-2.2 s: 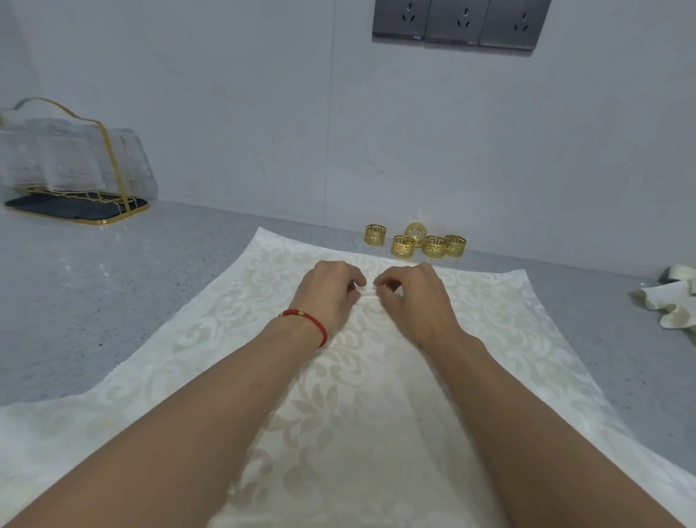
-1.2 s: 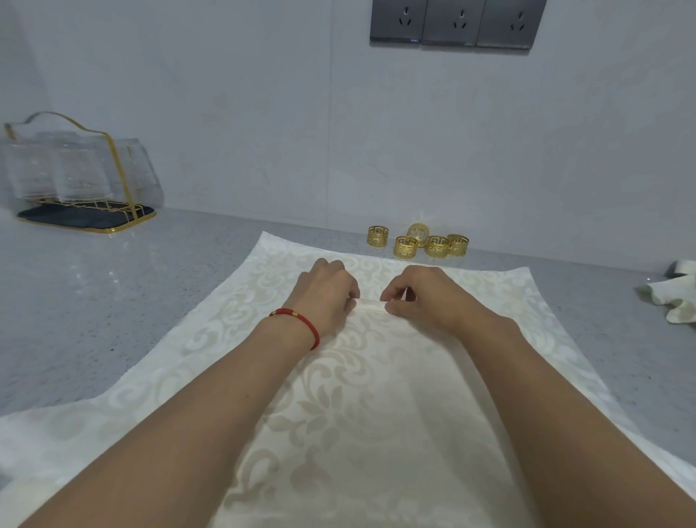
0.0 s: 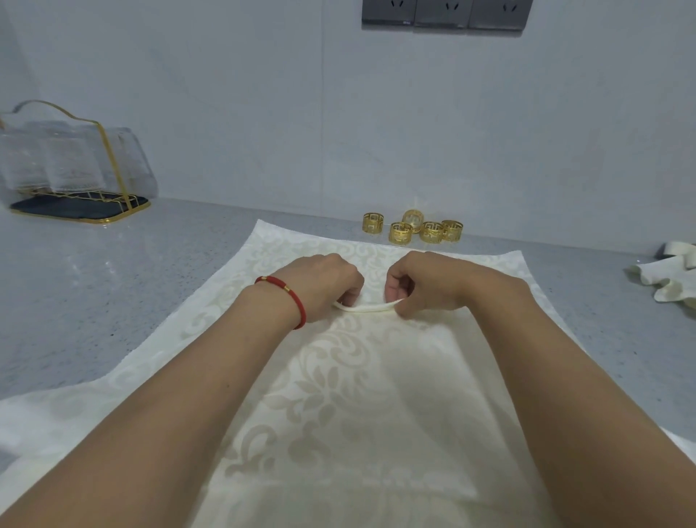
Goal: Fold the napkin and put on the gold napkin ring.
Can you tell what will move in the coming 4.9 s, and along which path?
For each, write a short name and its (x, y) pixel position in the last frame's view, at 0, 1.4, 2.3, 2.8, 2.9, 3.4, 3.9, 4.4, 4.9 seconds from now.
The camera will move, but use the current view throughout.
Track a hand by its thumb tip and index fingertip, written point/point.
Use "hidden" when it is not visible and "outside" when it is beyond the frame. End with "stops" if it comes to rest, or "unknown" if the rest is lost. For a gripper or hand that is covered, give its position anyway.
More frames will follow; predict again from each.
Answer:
cream damask napkin: (364, 392) (369, 370) (368, 375) (369, 368) (370, 366) (375, 351) (375, 352) (376, 348) (379, 335)
left hand: (320, 294)/(346, 301) (326, 296)/(336, 291) (318, 312)/(327, 310) (305, 321)/(328, 323) (318, 315)/(330, 324) (316, 306)/(325, 305) (323, 312)/(334, 309) (309, 322)/(332, 325) (322, 308)/(333, 307)
right hand: (400, 311)/(392, 306) (415, 300)/(404, 296) (419, 318)/(413, 321) (431, 317)/(423, 325) (431, 313)/(424, 323) (446, 313)/(431, 313) (430, 322)/(427, 314) (438, 326)/(437, 331) (437, 317)/(433, 315)

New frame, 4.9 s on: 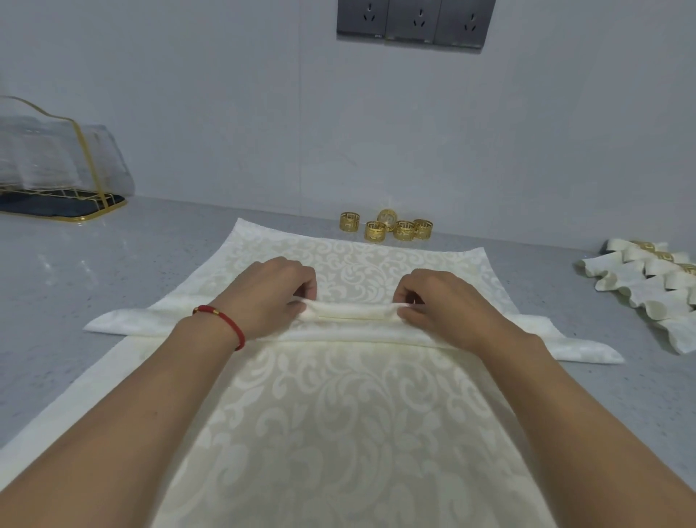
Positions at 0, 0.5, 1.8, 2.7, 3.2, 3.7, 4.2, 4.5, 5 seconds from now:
cream damask napkin: (353, 323) (354, 323) (334, 335) (361, 349) (383, 344) (382, 338) (373, 349) (366, 336) (361, 335)
left hand: (301, 300)/(311, 298) (303, 309)/(321, 305) (321, 327)/(307, 322) (328, 340)/(333, 328) (348, 336)/(333, 333) (347, 336)/(330, 322) (347, 347)/(329, 325) (330, 331)/(334, 320) (336, 326)/(340, 324)
right hand: (405, 306)/(402, 304) (400, 316)/(394, 314) (341, 311)/(361, 280) (343, 310)/(360, 277) (409, 328)/(430, 334) (401, 314)/(406, 305) (387, 335)/(397, 332) (380, 324)/(400, 328) (375, 326)/(391, 325)

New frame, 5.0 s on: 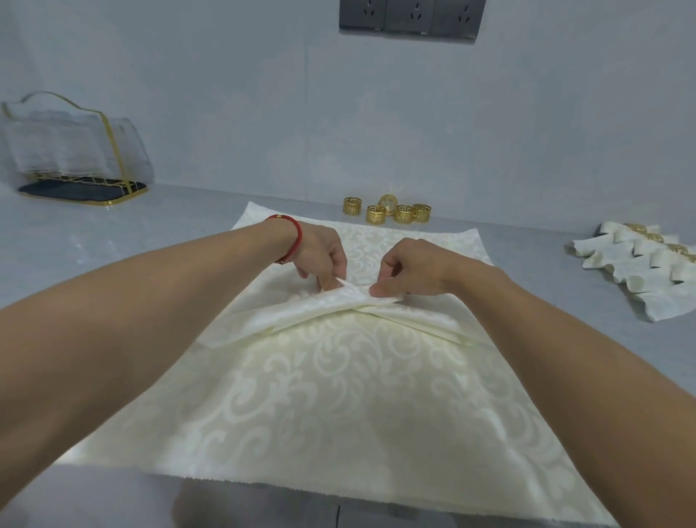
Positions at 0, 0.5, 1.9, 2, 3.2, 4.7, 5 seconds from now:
cream damask napkin: (357, 299) (358, 299) (373, 288) (372, 288) (317, 242) (384, 261) (383, 253)
gold napkin ring: (375, 214) (375, 214) (375, 214) (375, 214) (383, 194) (418, 269) (407, 254)
left hand: (335, 291)/(338, 290) (357, 296)/(343, 287) (369, 295)/(368, 272) (367, 294)/(367, 272) (297, 247)/(292, 242) (342, 268)/(340, 259) (360, 265)/(359, 259)
right hand: (370, 292)/(384, 291) (370, 303)/(366, 283) (375, 285)/(378, 263) (376, 287)/(382, 262) (385, 191)/(383, 181) (416, 291)/(426, 254) (397, 264)/(416, 239)

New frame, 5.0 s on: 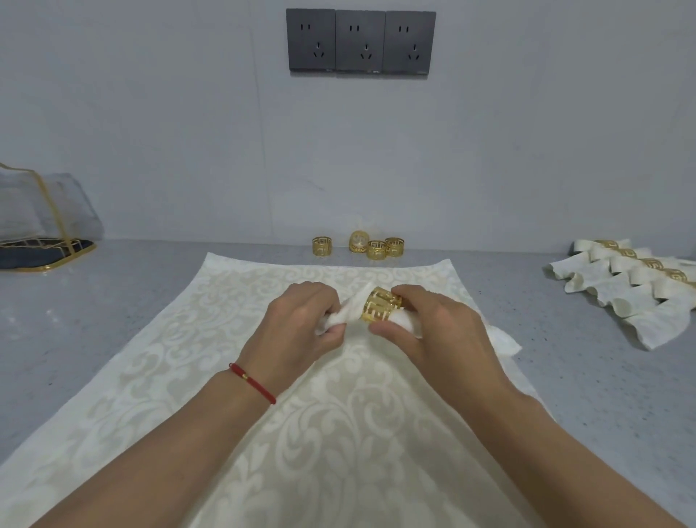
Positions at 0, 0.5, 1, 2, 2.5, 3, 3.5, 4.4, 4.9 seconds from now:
cream damask napkin: (353, 308) (358, 299) (370, 315) (363, 338) (362, 331) (350, 315) (361, 319) (376, 304) (638, 338)
gold napkin ring: (381, 306) (385, 298) (396, 316) (380, 329) (371, 317) (358, 311) (372, 313) (406, 291) (680, 329)
left hand: (331, 322)/(328, 317) (329, 313)/(327, 310) (332, 320)/(338, 322) (380, 323)/(385, 317) (363, 313)/(373, 303) (366, 321)/(362, 287) (350, 308)/(345, 294) (378, 282)/(375, 274) (532, 305)/(534, 315)
right hand: (370, 323)/(389, 289) (382, 299)/(393, 306) (400, 313)/(393, 318) (375, 325)/(372, 324) (388, 315)/(384, 310) (398, 302)/(401, 315) (398, 300)/(403, 294) (400, 309)/(405, 271) (652, 349)/(655, 311)

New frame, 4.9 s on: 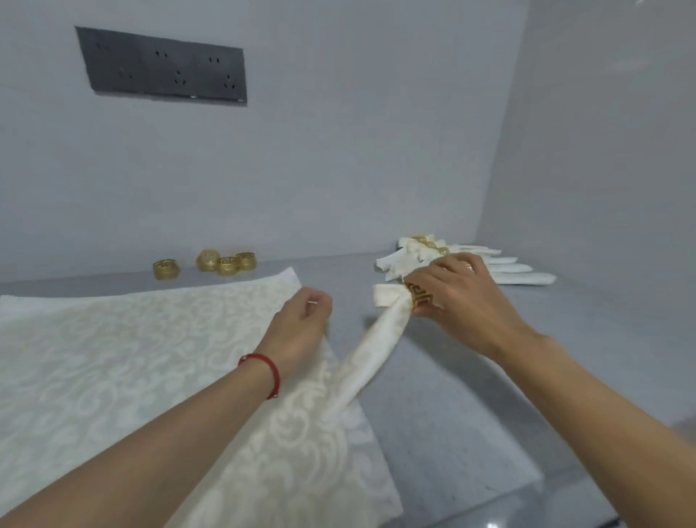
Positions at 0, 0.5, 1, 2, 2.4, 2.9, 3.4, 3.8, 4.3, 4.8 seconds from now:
cream damask napkin: (400, 307) (481, 288) (478, 287) (467, 294) stops
gold napkin ring: (419, 295) (489, 284) stops
cream damask napkin: (163, 376) (163, 376) (163, 376) (87, 450) (124, 424) (205, 458) (232, 427) (251, 387) (255, 393) (261, 390)
left hand: (328, 295)/(333, 303) (383, 322)/(378, 320) (384, 322)/(379, 317) outside/(239, 517) (162, 454)/(171, 459) (113, 500)/outside (153, 410)/(117, 452) (206, 313)/(197, 327) (255, 323)/(263, 302) (256, 313)/(255, 308)
right hand: (414, 313)/(410, 285) (490, 291)/(487, 282) (495, 290)/(488, 265) (283, 475)/(292, 467) (305, 373)/(307, 379) (301, 483)/(307, 464) (307, 361)/(328, 378) (306, 301)/(323, 316) (266, 327)/(264, 321) (273, 315)/(284, 322)

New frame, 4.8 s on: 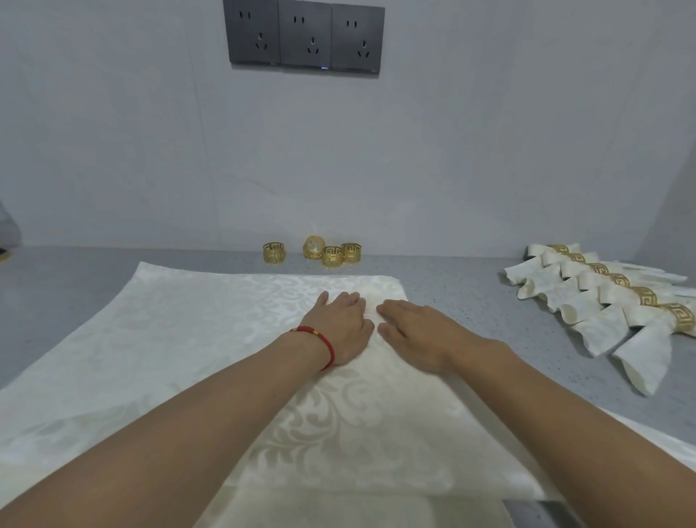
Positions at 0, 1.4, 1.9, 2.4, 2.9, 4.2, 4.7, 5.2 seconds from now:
cream damask napkin: (359, 403) (364, 407) (363, 408) (368, 414) (366, 412) (364, 407) stops
left hand: (364, 317)/(359, 308) (355, 293)/(356, 291) (351, 295)/(361, 303) (350, 297)/(359, 293) (339, 305)/(358, 310) (339, 307)/(351, 309) (333, 312)/(348, 318) (325, 324)/(342, 321)
right hand: (383, 322)/(393, 332) (394, 297)/(382, 290) (399, 300)/(383, 304) (378, 302)/(377, 299) (392, 309)/(381, 310) (393, 317)/(387, 316) (387, 316)/(386, 323) (409, 332)/(388, 329)

